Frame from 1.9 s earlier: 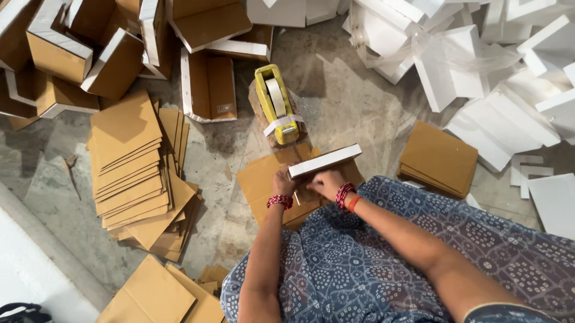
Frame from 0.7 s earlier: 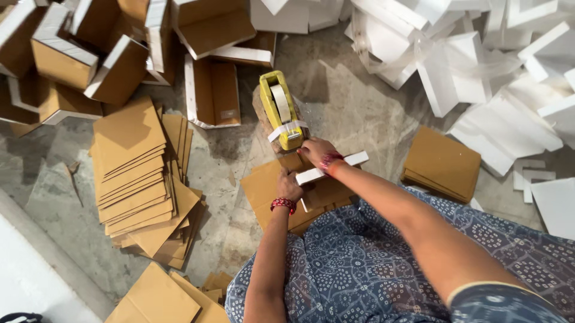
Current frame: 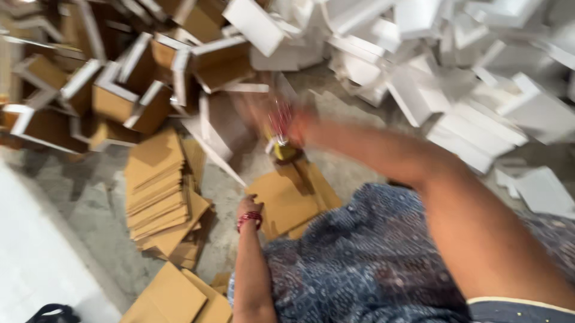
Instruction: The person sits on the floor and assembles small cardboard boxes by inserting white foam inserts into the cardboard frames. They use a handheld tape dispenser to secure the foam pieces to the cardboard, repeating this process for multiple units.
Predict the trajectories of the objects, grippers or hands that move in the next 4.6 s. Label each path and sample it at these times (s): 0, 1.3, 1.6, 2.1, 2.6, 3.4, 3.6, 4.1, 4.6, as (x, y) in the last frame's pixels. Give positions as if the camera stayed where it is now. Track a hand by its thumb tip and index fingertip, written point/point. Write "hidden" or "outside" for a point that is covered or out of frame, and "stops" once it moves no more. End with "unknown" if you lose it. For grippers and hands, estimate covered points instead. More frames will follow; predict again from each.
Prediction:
white L-shaped foam insert: (509, 65) (509, 65) (553, 48) (379, 194) (320, 195) (312, 199) stops
large creased brown cardboard sheet: (286, 197) (286, 197) (286, 197) (286, 197) (286, 197) (293, 182) (292, 182) (291, 183) (294, 179)
left hand: (266, 201)/(258, 192) (278, 203)/(256, 185) (279, 221)/(263, 202) (276, 204)/(257, 185) (279, 201)/(265, 179) (275, 183)/(271, 173) (272, 183)/(272, 172) (269, 181)/(272, 175) (275, 185)/(275, 169)
right hand: (289, 149)/(286, 147) (491, 119)/(490, 118) (562, 64)/outside (388, 178)/(377, 170) (331, 178)/(319, 181) (320, 184)/(310, 185) (318, 184)/(308, 184) (323, 183)/(314, 183) (324, 181)/(314, 182)

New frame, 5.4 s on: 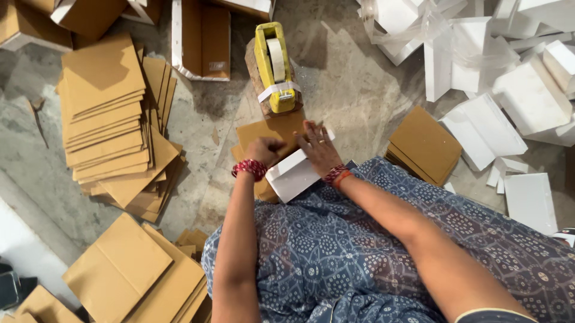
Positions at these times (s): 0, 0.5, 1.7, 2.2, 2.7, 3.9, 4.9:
white L-shaped foam insert: (298, 170) (295, 165) (296, 158) (294, 149) (293, 157) (294, 139) (288, 145)
large creased brown cardboard sheet: (279, 144) (282, 139) (290, 128) (293, 117) (291, 127) (286, 130) (286, 138)
small brown cardboard sheet: (425, 144) (425, 144) (425, 144) (425, 144) (422, 145) (302, 166) (293, 166)
left hand: (276, 152)/(282, 142) (278, 161)/(283, 145) (276, 155)/(281, 134) (277, 148)/(282, 125) (279, 153)/(282, 130) (275, 146)/(280, 130) (274, 149)/(280, 134)
right hand: (312, 149)/(296, 134) (297, 148)/(289, 135) (374, 131)/(381, 100) (424, 139)/(428, 111) (430, 139)/(436, 129) (290, 151)/(290, 150) (311, 155)/(322, 132)

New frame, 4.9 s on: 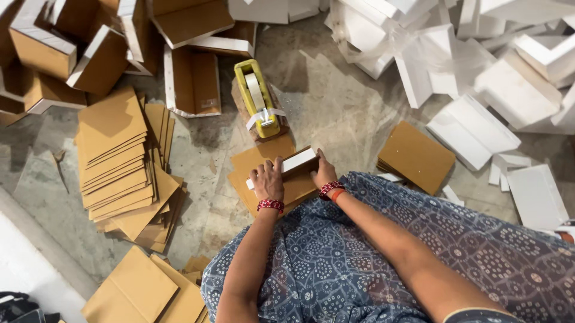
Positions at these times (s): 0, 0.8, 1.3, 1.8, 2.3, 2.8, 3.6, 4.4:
white L-shaped foam insert: (287, 166) (269, 173) (266, 170) (274, 168) (278, 162) (285, 159) (287, 159) (260, 165)
large creased brown cardboard sheet: (284, 161) (267, 167) (263, 163) (271, 162) (276, 156) (283, 153) (284, 153) (258, 159)
small brown cardboard sheet: (295, 186) (283, 191) (275, 192) (281, 190) (286, 184) (295, 177) (293, 180) (273, 183)
left hand: (274, 173)/(277, 157) (273, 170)/(273, 161) (239, 159)/(230, 155) (251, 161)/(251, 156) (280, 176)/(265, 148) (274, 170)/(269, 157) (265, 166)/(267, 159) (278, 166)/(274, 152)
right hand: (313, 172)/(319, 148) (301, 167)/(301, 150) (295, 162)/(288, 152) (296, 156)/(288, 154) (296, 161)/(292, 153) (319, 159)/(330, 139) (313, 158)/(301, 137) (273, 110)/(280, 111)

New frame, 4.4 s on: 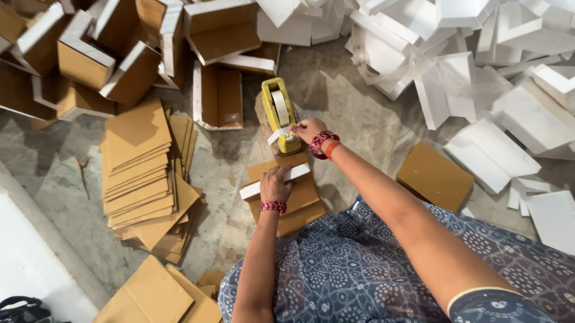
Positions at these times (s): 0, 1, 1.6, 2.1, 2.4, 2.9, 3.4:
white L-shaped foam insert: (275, 180) (278, 184) (279, 185) (281, 188) (280, 185) (294, 175) (321, 175)
large creased brown cardboard sheet: (273, 174) (276, 178) (277, 179) (279, 182) (279, 179) (293, 170) (319, 170)
small brown cardboard sheet: (289, 197) (293, 203) (292, 202) (294, 205) (294, 203) (300, 195) (324, 195)
left hand: (292, 183)/(290, 169) (296, 187)/(295, 173) (298, 188)/(293, 176) (301, 190)/(295, 178) (300, 187)/(294, 176) (282, 187)/(273, 174) (303, 187)/(296, 172)
right hand: (292, 129)/(298, 130) (307, 184)/(316, 178) (297, 157)/(299, 159) (307, 176)/(311, 170) (304, 186)/(303, 169) (306, 168)/(303, 148) (319, 117)/(296, 129)

